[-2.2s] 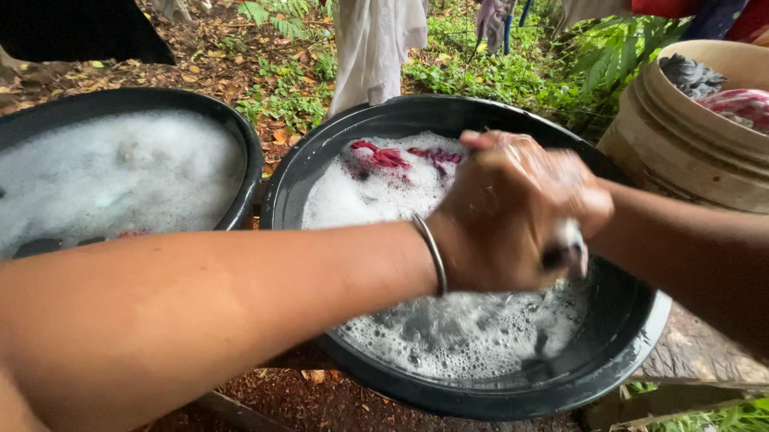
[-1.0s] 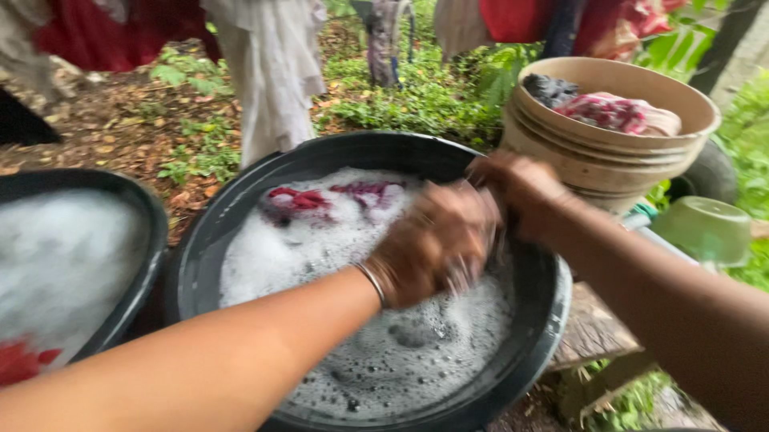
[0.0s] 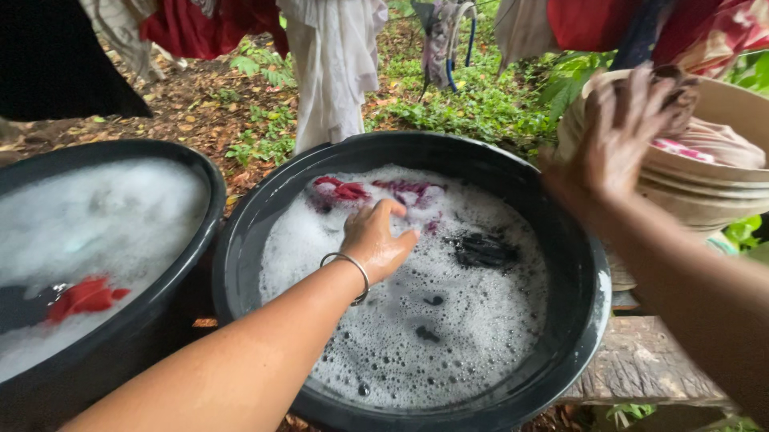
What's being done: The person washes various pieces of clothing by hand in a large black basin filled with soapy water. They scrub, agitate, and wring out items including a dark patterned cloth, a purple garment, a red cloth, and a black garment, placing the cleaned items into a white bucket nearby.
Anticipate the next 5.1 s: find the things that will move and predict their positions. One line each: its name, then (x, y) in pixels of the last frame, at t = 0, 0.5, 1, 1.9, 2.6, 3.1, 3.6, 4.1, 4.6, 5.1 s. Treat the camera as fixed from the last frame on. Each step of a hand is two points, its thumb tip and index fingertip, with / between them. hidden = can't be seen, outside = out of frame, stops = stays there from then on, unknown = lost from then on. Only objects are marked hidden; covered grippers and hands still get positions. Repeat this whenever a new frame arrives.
dark brown cloth: (658, 102) (619, 105) stops
purple garment: (411, 192) (411, 192) (411, 192) (477, 242) (365, 293) (367, 285) (399, 310) (397, 322) (345, 277) (362, 278)
left hand: (417, 233)/(402, 214) (378, 292)/(366, 277) (409, 272)/(393, 279) (366, 343)/(368, 312) (335, 251)/(368, 258) (356, 239)/(362, 249) (384, 345)/(381, 326) (418, 289)/(408, 296) (258, 145)/(299, 147) (328, 242)/(366, 243)
right hand: (547, 147)/(603, 77) (437, 319)/(438, 286) (459, 310)/(472, 304) (444, 330)/(441, 309) (358, 203)/(347, 212) (391, 255)/(409, 228) (432, 315)/(418, 310) (422, 272)/(416, 267) (405, 293)/(396, 295) (308, 285)/(325, 281)

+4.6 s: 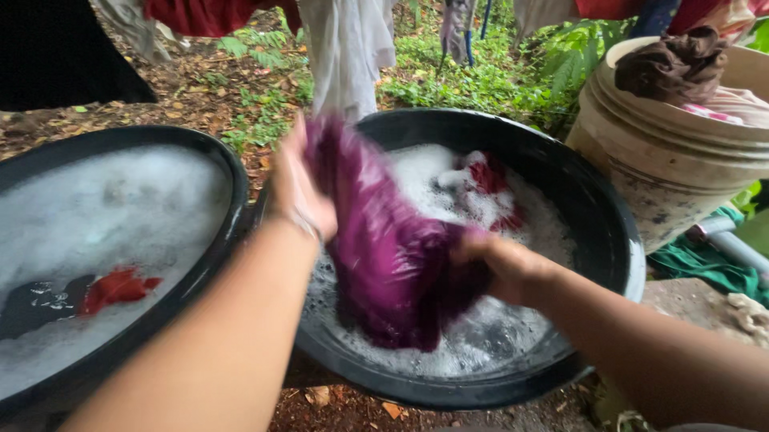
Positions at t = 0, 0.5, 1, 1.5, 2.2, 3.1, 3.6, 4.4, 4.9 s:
purple garment: (387, 246) (405, 245) (415, 260) (432, 292) (399, 231) (445, 234) (417, 221) (445, 250) (429, 254)
left hand: (302, 111)/(341, 114) (366, 213)/(400, 213) (372, 215)/(371, 227) (406, 332)/(406, 328) (333, 65)/(374, 91) (326, 139)/(335, 137) (359, 150)/(340, 139) (404, 287)/(401, 274) (404, 343)/(398, 337)
right hand: (449, 258)/(434, 262) (366, 251)/(380, 247) (514, 228)/(534, 204) (471, 331)/(458, 309) (476, 238)/(482, 264) (544, 167)/(554, 165) (463, 219)/(456, 229) (501, 264)/(484, 239) (459, 317)/(462, 315)

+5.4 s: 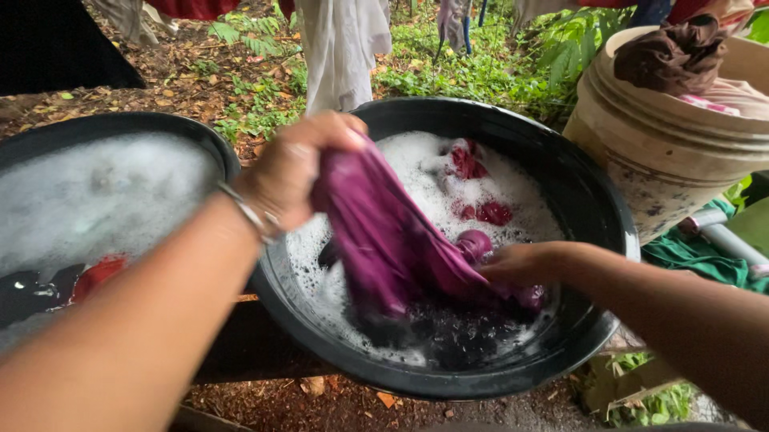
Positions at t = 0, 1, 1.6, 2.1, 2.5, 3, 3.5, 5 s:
purple garment: (396, 240) (447, 287) (453, 242) (446, 193) (421, 176) (432, 282) (417, 298) (494, 177)
left hand: (360, 146)/(357, 158) (411, 336)/(408, 327) (369, 176)/(370, 184) (434, 94)/(441, 105) (368, 52)/(375, 61) (351, 272)/(349, 217) (414, 357)/(410, 288) (472, 207)/(461, 154)
right hand: (477, 264)/(481, 284) (475, 322)/(468, 317) (561, 177)/(561, 171) (460, 253)/(458, 157) (470, 207)/(453, 187) (546, 257)/(511, 231) (496, 318)/(471, 297) (583, 133)/(514, 137)

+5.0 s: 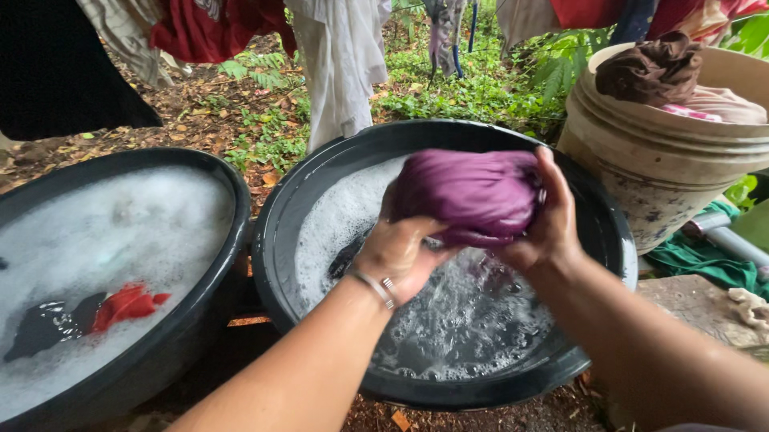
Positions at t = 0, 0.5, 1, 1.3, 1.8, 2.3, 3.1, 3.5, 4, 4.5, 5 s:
purple garment: (469, 196) (416, 204) (416, 162) (419, 245) (426, 240) (585, 192) (728, 84) (709, 98) (666, 125) stops
dark red garment: (466, 183) (466, 183) (466, 183) (466, 183) (466, 183) (466, 183) (466, 183) (466, 183) (466, 183) (466, 183) (475, 245)
left hand: (448, 224)/(437, 176) (367, 153)/(420, 166) (486, 148)/(480, 144) (538, 242)/(548, 236) (487, 293)/(479, 289) (539, 236)/(530, 230) (485, 190)/(482, 202) (456, 218)/(454, 221) (391, 260)/(389, 263) (380, 279)/(381, 279) (392, 287)/(391, 287)
right hand: (545, 151)/(486, 157) (473, 142)/(447, 138) (447, 140)/(419, 158) (412, 185)/(403, 192) (399, 229)/(397, 220) (549, 174)/(543, 189) (693, 104)/(732, 92) (651, 129)/(718, 95) (457, 217)/(484, 187) (445, 249)/(442, 196) (433, 329)/(432, 311)

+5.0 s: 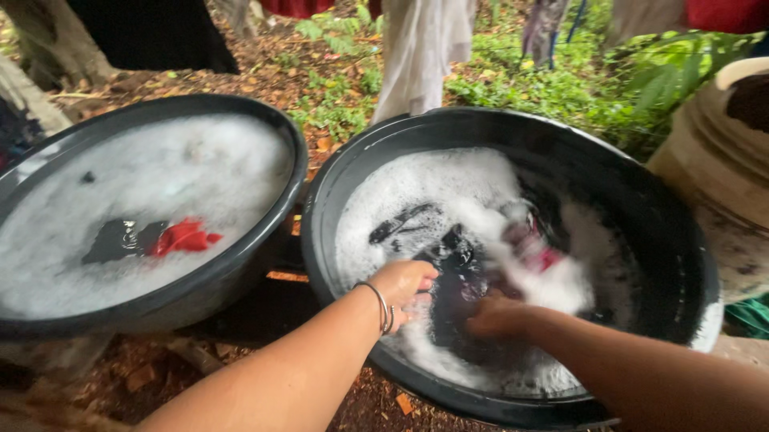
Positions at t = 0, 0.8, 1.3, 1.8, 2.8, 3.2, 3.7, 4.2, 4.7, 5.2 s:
dark red garment: (529, 250) (437, 219) (422, 240) (446, 213) (475, 298) (530, 298) (470, 252) (439, 233) (498, 270) (494, 274)
left hand: (437, 275)/(435, 274) (456, 162)/(447, 153) (447, 187)/(441, 177) (390, 94)/(409, 98) (434, 270)/(426, 263) (439, 347)/(455, 330) (493, 116)/(484, 129) (417, 209)/(473, 208) (487, 220)/(504, 228) (489, 203)/(510, 226)
right hand: (469, 326)/(470, 307) (510, 289)/(513, 290) (553, 295)/(558, 244) (485, 273)/(474, 261) (555, 283)/(557, 235) (490, 366)/(475, 341) (483, 332)/(478, 296) (408, 227)/(425, 224) (490, 220)/(499, 226) (523, 224)/(533, 212)

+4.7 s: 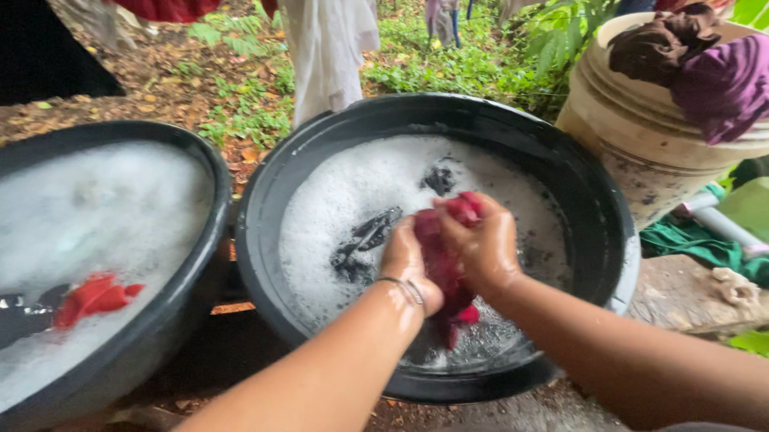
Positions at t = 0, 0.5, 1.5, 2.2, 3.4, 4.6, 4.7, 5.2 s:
dark red garment: (445, 252) (440, 259) (437, 285) (418, 244) (461, 197) (418, 232) (407, 222) (444, 232)
left hand: (423, 210)/(441, 215) (422, 193)/(446, 212) (448, 189)/(445, 197) (354, 234)/(409, 222) (354, 132)/(346, 111) (390, 92)/(401, 101) (351, 42)/(370, 40) (427, 199)/(394, 175)
right hand: (425, 211)/(435, 215) (458, 206)/(465, 192) (457, 255)/(431, 224) (364, 278)/(390, 251) (578, 135)/(568, 124) (453, 297)/(448, 274) (471, 297)/(463, 275) (481, 131)/(471, 124)

